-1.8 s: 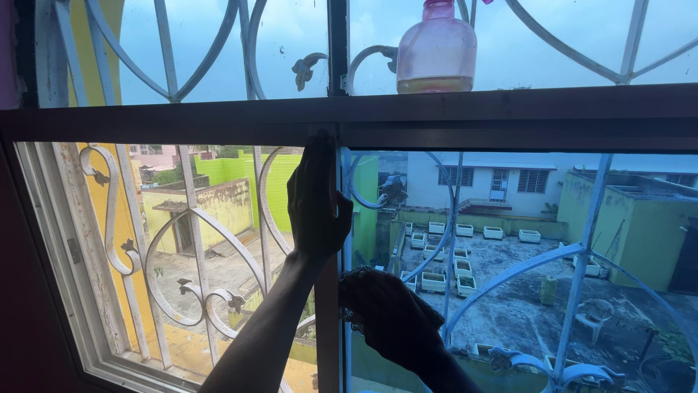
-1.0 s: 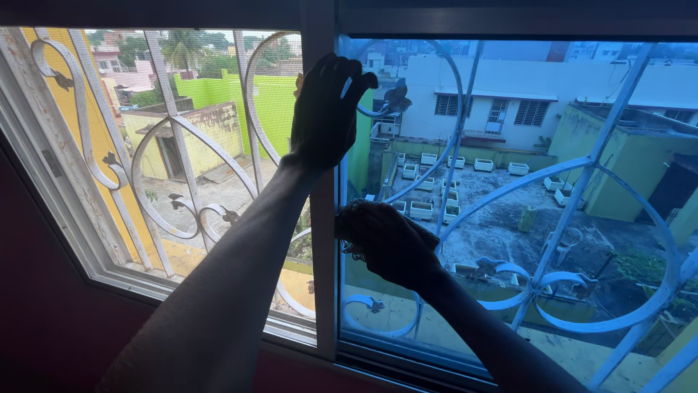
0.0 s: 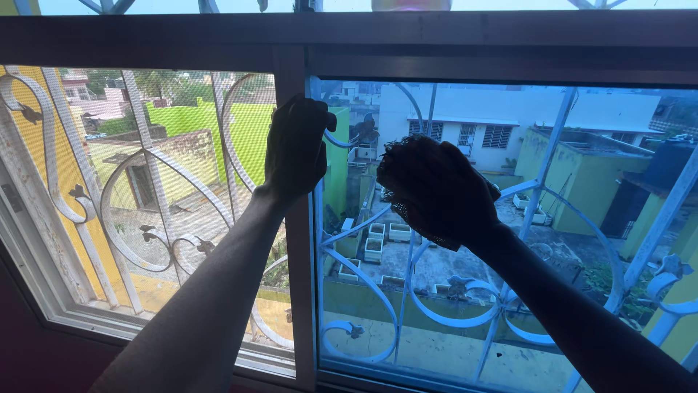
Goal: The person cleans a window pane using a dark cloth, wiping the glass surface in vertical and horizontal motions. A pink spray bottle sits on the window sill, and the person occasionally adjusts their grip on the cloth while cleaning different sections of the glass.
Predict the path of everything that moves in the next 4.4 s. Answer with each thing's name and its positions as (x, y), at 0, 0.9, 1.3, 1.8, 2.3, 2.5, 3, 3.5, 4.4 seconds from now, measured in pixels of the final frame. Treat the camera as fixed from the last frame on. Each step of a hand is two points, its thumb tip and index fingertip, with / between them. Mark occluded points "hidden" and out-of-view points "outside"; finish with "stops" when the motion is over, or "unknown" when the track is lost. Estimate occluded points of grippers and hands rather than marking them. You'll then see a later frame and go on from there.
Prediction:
dark cloth: (431, 188) (503, 176) (513, 172) (467, 173) (450, 180) (453, 183) (448, 188) (493, 179) (411, 154)
left hand: (310, 138)/(328, 126) (321, 145)/(336, 133) (317, 155)/(334, 138) (328, 155)/(332, 130) (336, 168)/(341, 144) (337, 171)/(343, 138) (333, 183)/(345, 129) (328, 191)/(342, 140) (323, 140)/(330, 77)
right hand: (397, 200)/(387, 170) (461, 180)/(469, 151) (483, 168)/(493, 131) (451, 158)/(481, 124) (424, 174)/(444, 136) (431, 175)/(445, 139) (426, 183)/(441, 146) (474, 168)/(497, 130) (391, 139)/(394, 95)

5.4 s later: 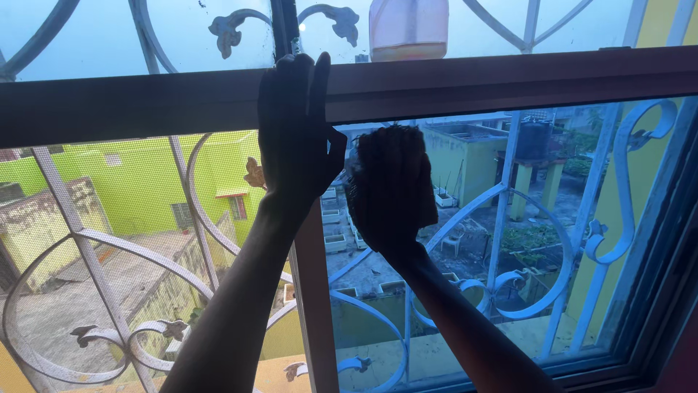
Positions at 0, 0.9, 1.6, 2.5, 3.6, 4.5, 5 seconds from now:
dark cloth: (389, 181) (408, 185) (381, 182) (380, 185) (374, 180) (378, 199) (305, 117)
left hand: (324, 129)/(320, 56) (312, 131)/(318, 62) (417, 222)/(395, 168) (409, 179)/(407, 150) (413, 189)/(406, 143) (400, 197)/(414, 165) (329, 126)/(335, 66)
right hand: (359, 172)/(368, 137) (379, 178)/(386, 148) (406, 188)/(415, 161) (463, 73)/(471, 76) stops

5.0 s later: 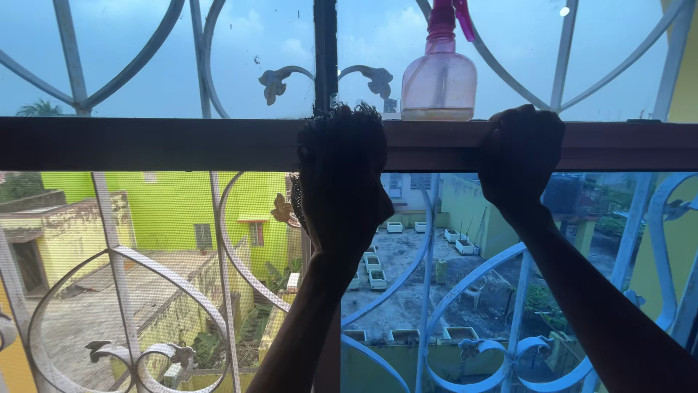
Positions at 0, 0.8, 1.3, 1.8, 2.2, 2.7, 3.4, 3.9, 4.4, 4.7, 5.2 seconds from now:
dark cloth: (340, 164) (320, 235) (322, 255) (319, 207) (322, 217) (322, 214) (324, 221) (316, 225) (319, 218) (320, 197) (322, 202)
left hand: (361, 172)/(371, 122) (343, 229)/(340, 192) (343, 247)/(348, 211) (331, 214)/(343, 162) (338, 212)/(344, 172) (337, 209)/(336, 170) (341, 219)/(345, 179) (330, 222)/(338, 183) (337, 220)/(343, 175) (342, 202)/(337, 150) (337, 208)/(336, 152)
right hand: (493, 127)/(496, 135) (497, 126)/(502, 135) (503, 132)/(507, 146) (507, 139)/(510, 150) (420, 160)/(413, 135) (335, 144)/(333, 120) (324, 131)/(343, 118) (341, 131)/(350, 124) (339, 144)/(349, 114) (342, 146)/(349, 123) (348, 129)/(355, 122)

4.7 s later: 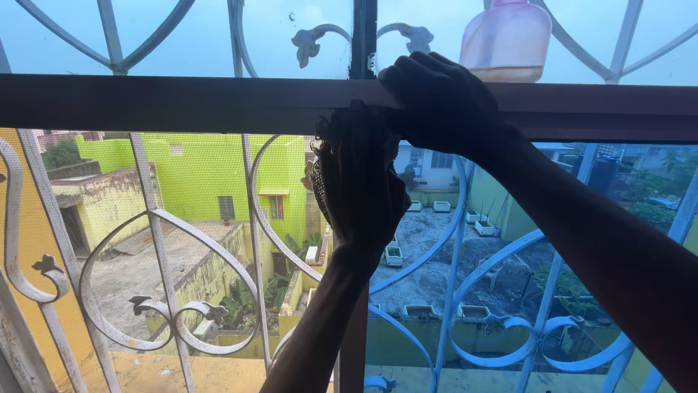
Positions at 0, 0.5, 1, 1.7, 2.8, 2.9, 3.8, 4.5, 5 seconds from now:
dark cloth: (357, 164) (359, 169) (357, 199) (361, 155) (364, 192) (366, 198) (364, 178) (365, 162) (363, 175)
left hand: (378, 170)/(377, 114) (374, 176)/(376, 116) (373, 209)/(379, 155) (383, 160)/(382, 106) (380, 199)/(390, 152) (380, 203)/(395, 163) (384, 173)/(380, 132) (388, 152)/(372, 106) (394, 172)/(375, 119)
right hand: (381, 110)/(389, 85) (390, 91)/(397, 84) (394, 83)/(393, 80) (390, 97)/(396, 78) (399, 89)/(397, 77) (399, 94)/(397, 77) (393, 95)/(399, 76) (390, 101)/(401, 81) (388, 105)/(396, 84)

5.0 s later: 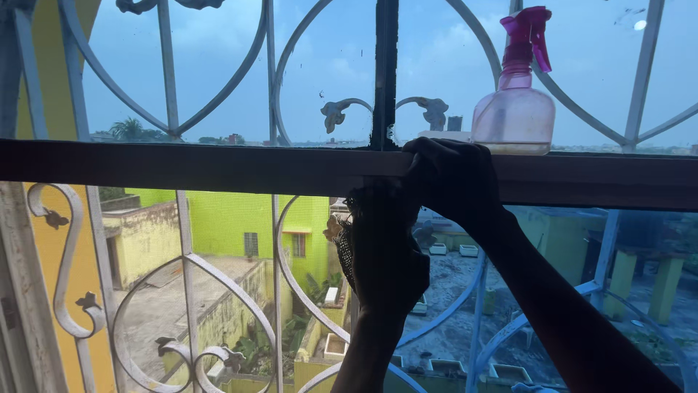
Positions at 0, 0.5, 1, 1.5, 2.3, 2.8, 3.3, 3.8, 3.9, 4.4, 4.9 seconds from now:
dark cloth: (378, 236) (388, 242) (388, 244) (382, 243) (398, 282) (395, 257) (391, 203) (318, 184) (334, 187) (393, 191) (376, 218)
left hand: (407, 234)/(389, 186) (380, 240)/(381, 216) (364, 214)/(376, 185) (238, 176)/(233, 159) (228, 174)/(219, 157) (225, 184)/(224, 157) (206, 163)/(212, 152) (165, 158)/(160, 138) (168, 159)/(163, 142) (194, 170)/(190, 151) (237, 168)/(231, 149)
right hand: (402, 174)/(409, 156) (407, 222)/(409, 181) (369, 237)/(405, 205) (371, 216)/(399, 196) (384, 281)/(417, 260) (383, 254)/(406, 226) (383, 183)/(391, 151) (301, 168)/(304, 133) (317, 173)/(319, 135) (378, 173)/(387, 136) (367, 212)/(383, 174)

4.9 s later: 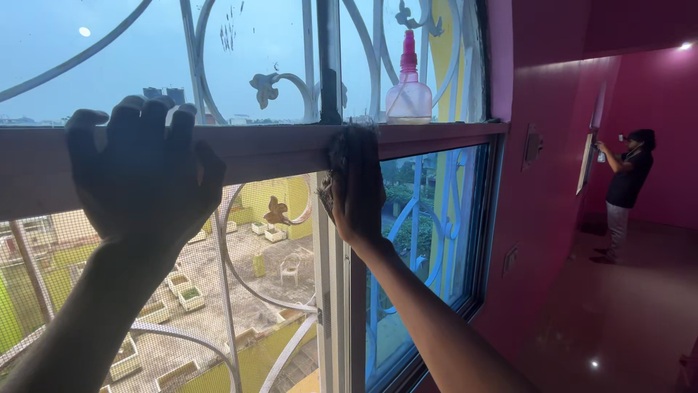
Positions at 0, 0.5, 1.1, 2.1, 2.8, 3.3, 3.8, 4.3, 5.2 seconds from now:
dark cloth: (351, 175) (352, 226) (357, 200) (365, 215) (283, 152) (309, 151) (306, 149) (300, 147) (308, 153)
left hand: (198, 145)/(179, 119) (199, 137)/(176, 134) (196, 139)/(179, 136) (201, 147)/(185, 130) (206, 152)/(190, 126) outside outside outside outside
right hand: (338, 173)/(355, 138) (346, 233)/(354, 200) (349, 205)/(369, 174) (355, 218)/(377, 198) (245, 128)/(263, 110) (271, 125)/(295, 125) (273, 125)/(291, 124) (251, 128)/(271, 116) (271, 125)/(282, 116)

